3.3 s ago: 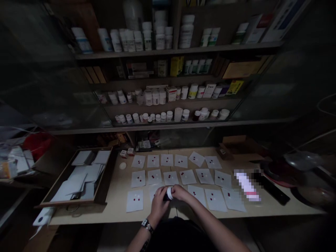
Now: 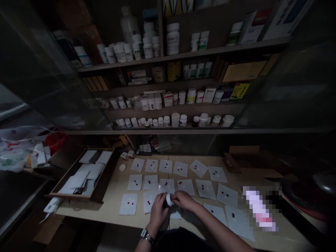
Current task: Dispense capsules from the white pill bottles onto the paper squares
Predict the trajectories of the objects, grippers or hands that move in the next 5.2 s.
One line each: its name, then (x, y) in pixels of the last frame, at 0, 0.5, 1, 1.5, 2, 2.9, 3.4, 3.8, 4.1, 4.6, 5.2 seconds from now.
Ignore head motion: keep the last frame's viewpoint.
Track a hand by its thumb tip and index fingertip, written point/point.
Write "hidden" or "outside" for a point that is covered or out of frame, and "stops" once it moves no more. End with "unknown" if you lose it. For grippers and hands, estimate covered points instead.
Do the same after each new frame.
white pill bottle with dark label: (167, 201) (169, 201) (169, 199) (169, 197) (169, 199) (171, 200) (173, 203) (170, 200) (167, 193) (167, 195) (160, 197)
left hand: (166, 210)/(168, 194) (166, 210)/(170, 194) (166, 208)/(170, 193) (165, 206)/(170, 190) (166, 206)/(171, 192) (168, 209)/(172, 194) (174, 210)/(175, 196) (167, 207)/(171, 192) (163, 200)/(168, 187) (164, 203)/(168, 190) (160, 203)/(158, 190)

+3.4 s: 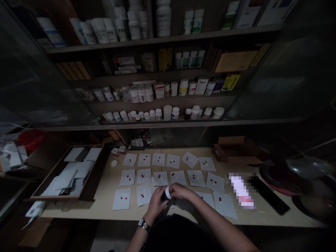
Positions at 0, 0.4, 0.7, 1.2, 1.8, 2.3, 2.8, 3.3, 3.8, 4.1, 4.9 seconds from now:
white pill bottle with dark label: (166, 194) (163, 192) (160, 186) (160, 188) (153, 190) (151, 190) (150, 190) (154, 193) (162, 196) (164, 195) (165, 191)
left hand: (167, 201)/(168, 187) (160, 198)/(163, 184) (156, 193)/(161, 179) (157, 195)/(161, 182) (153, 195)/(151, 183) (151, 194)/(149, 183) (151, 194)/(148, 184) (154, 199)/(152, 186) (160, 204)/(164, 189) (162, 204)/(166, 188) (165, 197)/(165, 183)
right hand: (172, 196)/(171, 199) (168, 192)/(165, 195) (162, 185)/(160, 188) (165, 188)/(164, 190) (163, 176)/(162, 178) (162, 177)/(161, 178) (165, 180)/(163, 181) (167, 187)/(164, 186) (168, 195)/(165, 197) (169, 195)/(166, 197) (170, 188)/(168, 190)

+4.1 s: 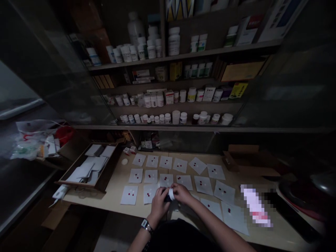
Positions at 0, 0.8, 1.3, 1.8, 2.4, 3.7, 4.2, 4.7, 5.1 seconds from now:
white pill bottle with dark label: (169, 195) (169, 192) (162, 181) (155, 190) (170, 191) (173, 199) (171, 195) (171, 191) (175, 190)
left hand: (166, 203)/(171, 189) (170, 197)/(170, 184) (162, 186)/(161, 175) (156, 194)/(154, 184) (168, 198)/(171, 185) (171, 207)/(176, 193) (169, 202)/(172, 188) (169, 198)/(171, 184) (172, 197)/(177, 184)
right hand: (174, 196)/(171, 198) (174, 189)/(173, 191) (177, 168)/(176, 169) (183, 163)/(182, 164) (174, 192)/(172, 194) (180, 201)/(177, 202) (178, 190)/(175, 193) (183, 181)/(180, 179) (180, 193)/(176, 194)

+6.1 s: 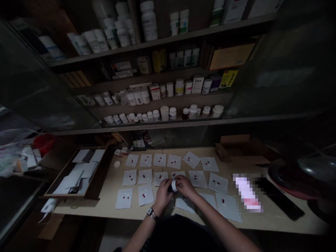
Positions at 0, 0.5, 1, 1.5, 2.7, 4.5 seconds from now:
white pill bottle with dark label: (172, 186) (175, 183) (174, 181) (177, 185) (181, 197) (193, 193)
left hand: (170, 194)/(174, 181) (174, 190)/(176, 177) (174, 187)/(175, 175) (175, 193)/(179, 179) (179, 206)/(185, 190) (188, 200)/(194, 187)
right hand: (177, 187)/(175, 189) (191, 163)/(189, 164) (182, 176)/(180, 177) (183, 187)/(180, 187) (189, 200)/(185, 199) unknown

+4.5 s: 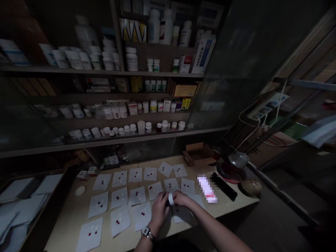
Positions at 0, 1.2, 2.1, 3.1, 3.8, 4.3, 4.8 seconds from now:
white pill bottle with dark label: (169, 200) (164, 196) (162, 198) (160, 202) (159, 202) (155, 203) (152, 202)
left hand: (165, 209)/(169, 194) (160, 203)/(163, 189) (160, 205)/(161, 191) (157, 210)/(160, 196) (158, 210)/(158, 195) (154, 210)/(153, 196) (153, 208)/(150, 196)

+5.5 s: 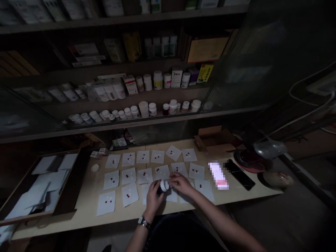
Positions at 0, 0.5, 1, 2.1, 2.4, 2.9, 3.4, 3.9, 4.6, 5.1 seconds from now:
white pill bottle with dark label: (163, 187) (163, 191) (164, 194) (164, 193) (164, 192) (166, 194) (164, 192) (154, 195) (151, 202) (144, 202)
left hand: (161, 194)/(162, 181) (161, 198)/(162, 184) (162, 201)/(165, 187) (163, 200)/(165, 186) (164, 198)/(165, 185) (165, 201)/(167, 187) (163, 199)/(163, 186) (155, 201)/(151, 190) (153, 206)/(148, 196) (147, 206)/(141, 197)
right hand: (172, 183)/(170, 183) (168, 191)/(166, 193) (168, 197)/(167, 199) (169, 196)/(169, 200) (168, 194)/(167, 198) (173, 194)/(171, 196) (179, 184)/(177, 187) (201, 194)/(198, 194) (206, 193)/(202, 187) (216, 181)/(229, 173)

